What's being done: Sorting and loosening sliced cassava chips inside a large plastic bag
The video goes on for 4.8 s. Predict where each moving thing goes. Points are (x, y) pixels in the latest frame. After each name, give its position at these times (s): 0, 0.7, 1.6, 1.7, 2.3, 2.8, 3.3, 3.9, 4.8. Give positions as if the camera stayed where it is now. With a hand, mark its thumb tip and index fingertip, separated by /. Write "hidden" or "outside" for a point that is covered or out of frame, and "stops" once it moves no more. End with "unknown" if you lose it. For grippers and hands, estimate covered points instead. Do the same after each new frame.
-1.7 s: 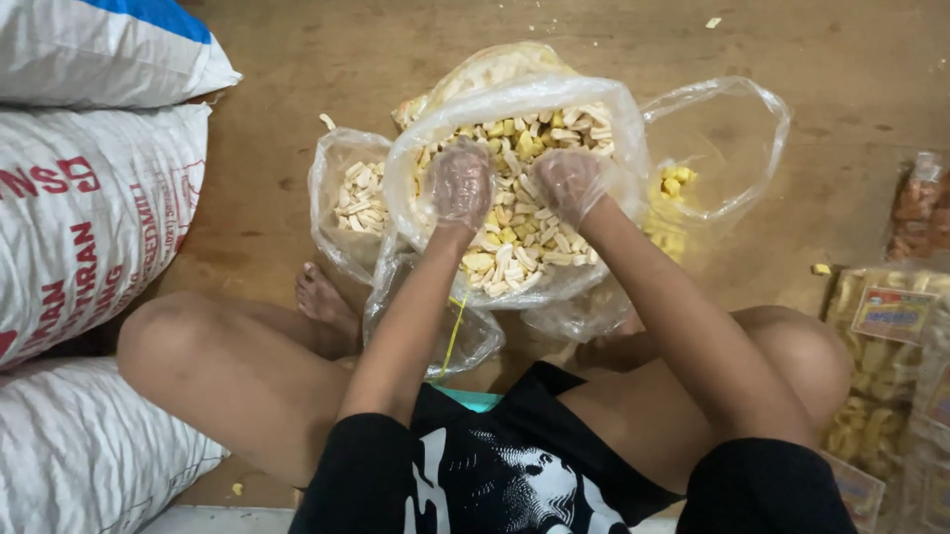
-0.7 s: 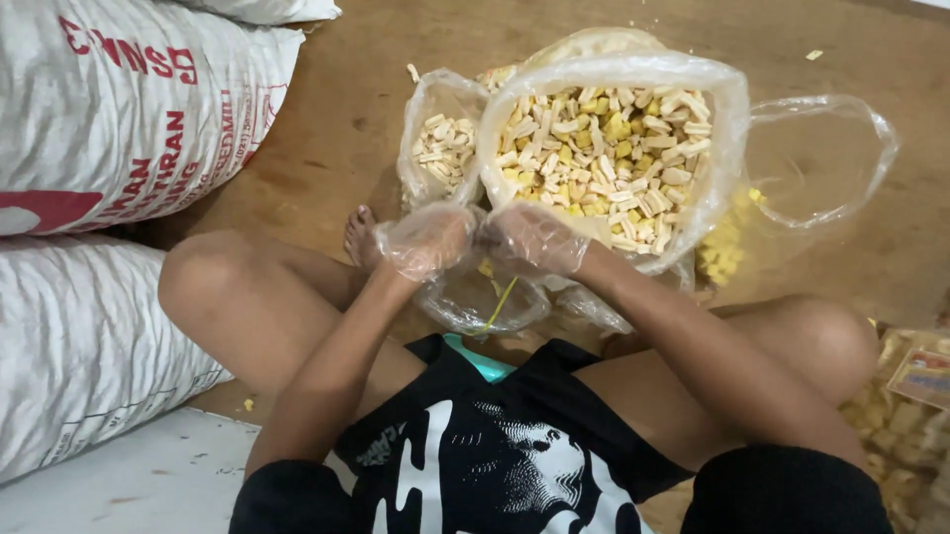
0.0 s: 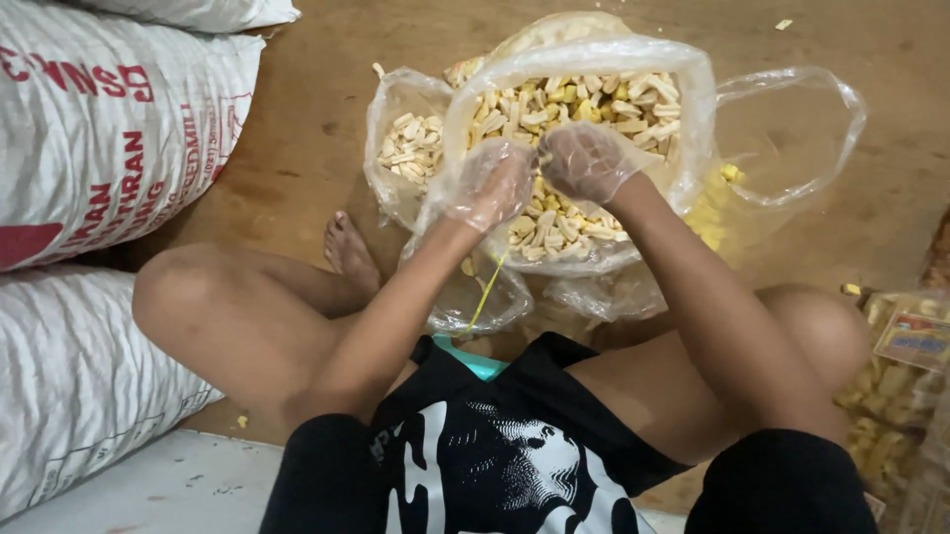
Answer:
handful of pale cassava sticks: hidden hidden (506, 129) (493, 129) (403, 129) hidden hidden hidden hidden
left hand: (525, 161)/(521, 169) (526, 166)/(524, 163) (517, 141)/(501, 154) (506, 138)/(487, 154) (433, 145)/(429, 142) (465, 154)/(461, 159) (523, 180)/(524, 179) (528, 157)/(529, 164) (451, 136)/(469, 127)
right hand: (544, 160)/(548, 159) (544, 179)/(558, 195) (519, 134)/(514, 123) (505, 134)/(500, 123) (414, 118)/(409, 109) (491, 124)/(488, 126) (541, 161)/(541, 151) (550, 157)/(555, 150) (506, 135)/(511, 133)

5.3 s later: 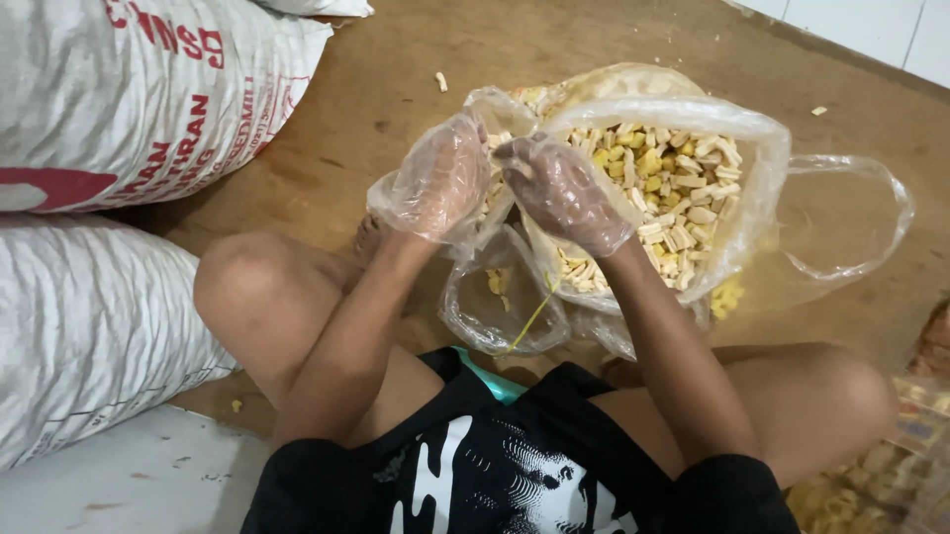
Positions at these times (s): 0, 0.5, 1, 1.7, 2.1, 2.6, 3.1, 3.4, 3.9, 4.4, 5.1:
handful of yellow cassava pieces: hidden hidden hidden hidden hidden hidden (733, 173) (842, 211) outside (912, 262) hidden
left hand: (454, 153)/(467, 142) (483, 161)/(498, 151) (582, 239)/(585, 243) (585, 218)/(579, 222) (579, 232)/(583, 208) (585, 224)/(590, 222) (698, 174)/(688, 163) (798, 202)/(790, 192) (852, 246)/(877, 231) (854, 255)/(889, 223) (642, 211)/(646, 208)
right hand: (511, 174)/(498, 158) (563, 157)/(555, 144) (611, 214)/(608, 210) (588, 221)/(595, 217) (589, 226)/(596, 219) (595, 215)/(605, 211) (723, 174)/(732, 163) (828, 202)/(833, 198) outside (940, 268)/(948, 244) (747, 234)/(742, 228)

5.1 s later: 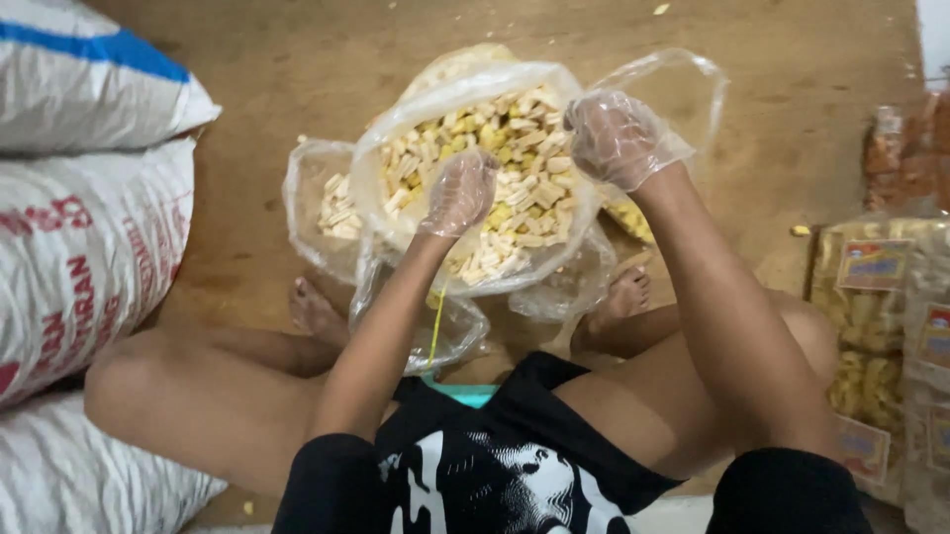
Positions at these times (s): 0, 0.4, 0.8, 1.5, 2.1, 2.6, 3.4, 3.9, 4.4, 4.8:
left hand: (490, 168)/(495, 163) (416, 181)/(416, 175) (454, 166)/(457, 166) (467, 151)/(469, 146) (476, 147)/(464, 145) (438, 175)/(426, 170) (270, 194)/(265, 188) (327, 177)/(328, 177) (392, 178)/(399, 180) (446, 182)/(444, 183)
right hand: (590, 148)/(587, 144) (523, 153)/(525, 157) (500, 164)/(508, 164) (482, 181)/(489, 171) (500, 169)/(509, 163) (444, 141)/(456, 133) (275, 176)/(266, 151) (278, 162)/(275, 151) (436, 148)/(438, 138) (502, 185)/(500, 170)

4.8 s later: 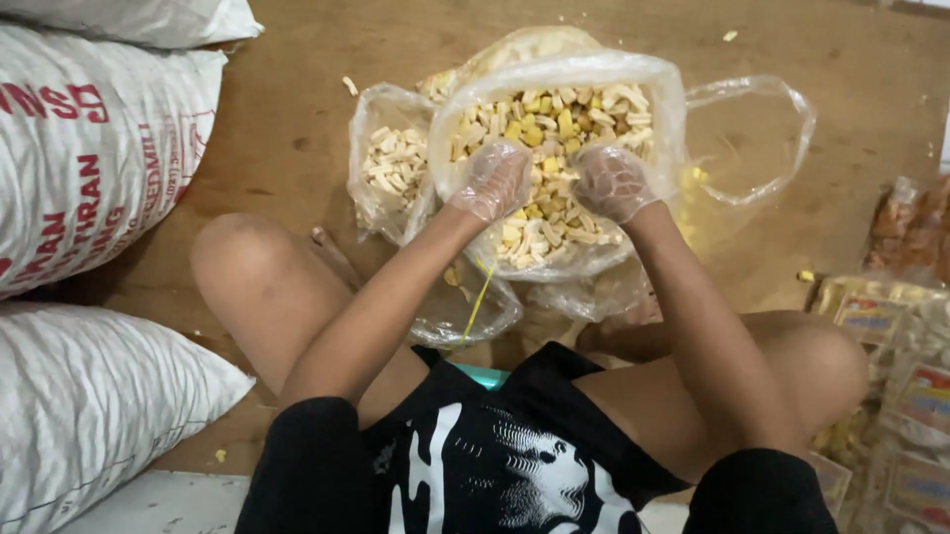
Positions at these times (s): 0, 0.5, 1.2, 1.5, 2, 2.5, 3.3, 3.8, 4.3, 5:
left hand: (521, 171)/(518, 172) (544, 179)/(543, 177) (542, 193)/(541, 193) (537, 182)/(537, 178) (526, 170)/(520, 156) (418, 164)/(405, 162) (467, 142)/(463, 141) (512, 172)/(513, 165) (500, 161)/(491, 151) (512, 154)/(501, 136)
right hand: (579, 185)/(576, 170) (561, 185)/(570, 167) (552, 196)/(562, 193) (546, 184)/(556, 176) (532, 153)/(522, 142) (436, 138)/(429, 125) (486, 118)/(475, 96) (529, 184)/(534, 167) (507, 179)/(516, 178) (504, 174)/(512, 161)

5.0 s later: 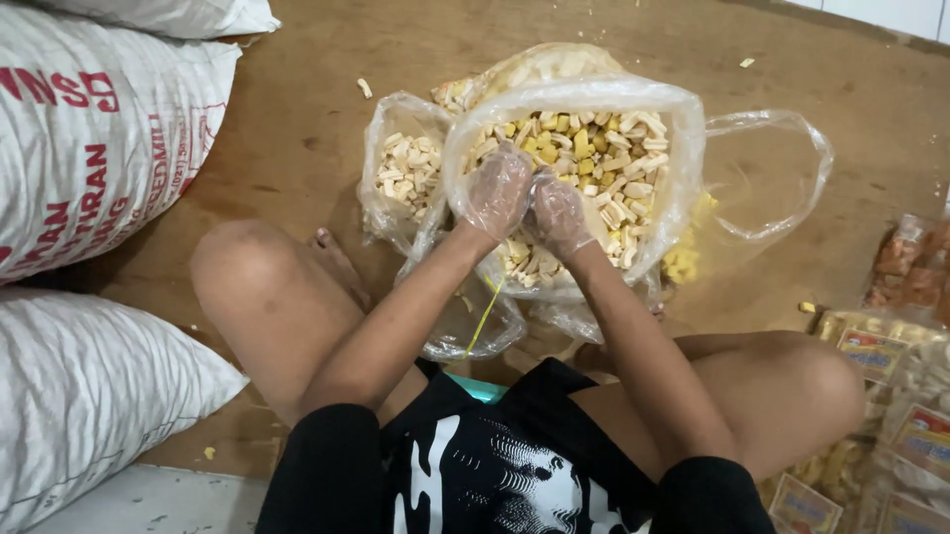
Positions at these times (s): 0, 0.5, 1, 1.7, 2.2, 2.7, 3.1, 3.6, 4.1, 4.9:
handful of yellow cassava pieces: hidden hidden hidden hidden hidden hidden hidden hidden (581, 174) (788, 147)
left hand: (531, 170)/(521, 150) (534, 146)/(554, 146) (423, 143)/(428, 112) (429, 163)/(435, 145) (517, 191)/(517, 189) (533, 184)/(530, 163) (535, 175)/(532, 175) (540, 185)/(539, 191) (573, 190)/(567, 178) (771, 154)/(788, 144)
right hand: (522, 189)/(530, 176) (505, 146)/(517, 138) (446, 156)/(439, 139) (491, 126)/(480, 104) (575, 181)/(572, 166) (570, 201)/(580, 179) (553, 203)/(564, 189) (550, 204)/(566, 187) (579, 183)/(587, 171) (762, 204)/(768, 208)

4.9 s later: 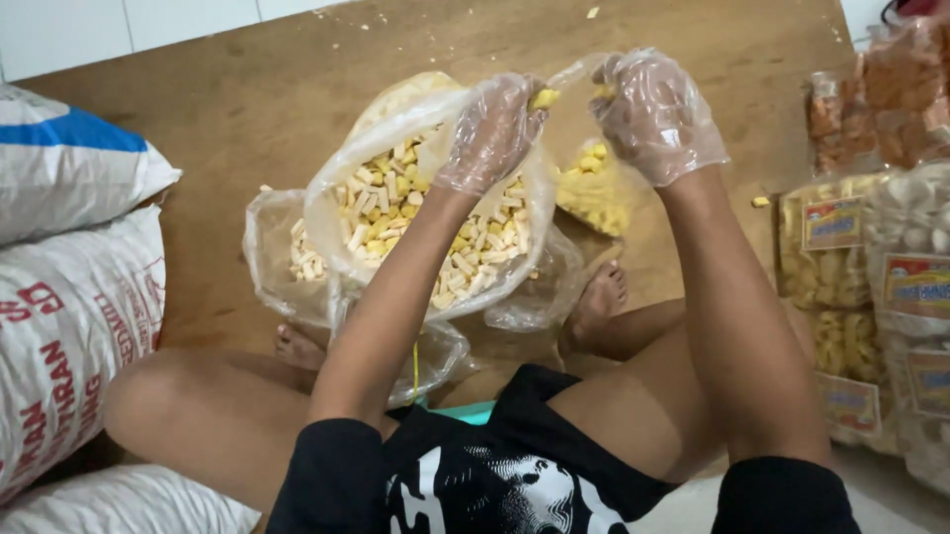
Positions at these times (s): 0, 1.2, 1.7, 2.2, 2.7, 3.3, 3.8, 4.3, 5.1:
handful of yellow cassava pieces: hidden hidden hidden hidden hidden hidden (479, 141) (563, 125) hidden
left hand: (536, 111)/(543, 95) (461, 167)/(460, 152) (390, 225)/(381, 217) (368, 197)/(353, 183) (371, 189)/(372, 192) (420, 189)/(407, 187) (488, 148)/(475, 134) (561, 135)/(566, 106) (470, 170)/(466, 159)
right hand: (604, 140)/(612, 140) (535, 155)/(551, 168) (438, 182)/(449, 179) (428, 182)/(432, 167) (425, 183)/(435, 182) (432, 158)/(457, 161) (548, 107)/(546, 106) (604, 128)/(591, 110) (525, 142)/(522, 136)

